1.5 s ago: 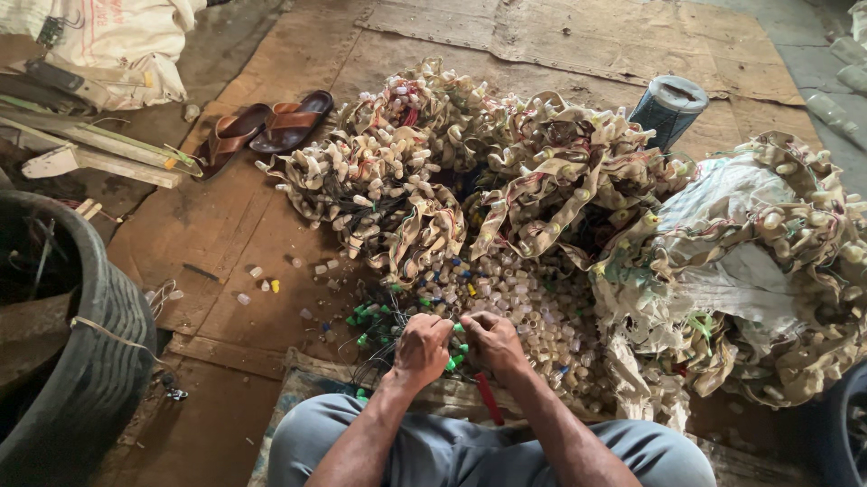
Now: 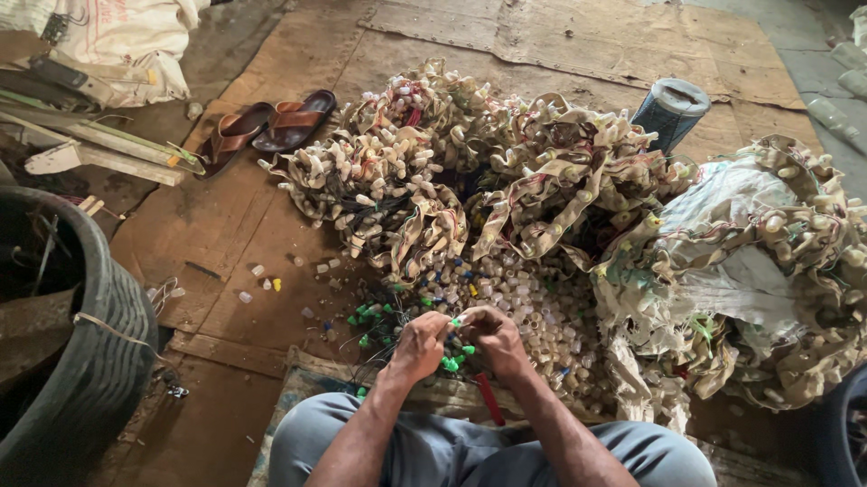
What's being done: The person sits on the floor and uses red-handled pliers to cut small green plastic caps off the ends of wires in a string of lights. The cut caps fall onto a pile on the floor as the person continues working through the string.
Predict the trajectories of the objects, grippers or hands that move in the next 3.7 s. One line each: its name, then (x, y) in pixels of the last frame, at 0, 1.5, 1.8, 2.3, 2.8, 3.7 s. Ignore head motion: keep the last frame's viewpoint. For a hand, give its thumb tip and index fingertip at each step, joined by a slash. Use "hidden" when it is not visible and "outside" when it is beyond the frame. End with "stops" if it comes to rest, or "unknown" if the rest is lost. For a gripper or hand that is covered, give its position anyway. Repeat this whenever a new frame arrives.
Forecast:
red-handled pliers: (485, 392) (485, 392) (485, 392) (509, 338) (474, 363) (485, 345)
left hand: (449, 327)/(450, 323) (446, 320)/(445, 318) (441, 318)/(441, 313) (433, 316)/(435, 315) (432, 312)/(433, 313) (426, 307)/(429, 303)
right hand: (467, 330)/(466, 323) (474, 328)/(477, 319) (494, 383)/(498, 375) (510, 374)/(502, 352) (492, 399)/(483, 383) (477, 359)/(476, 366)

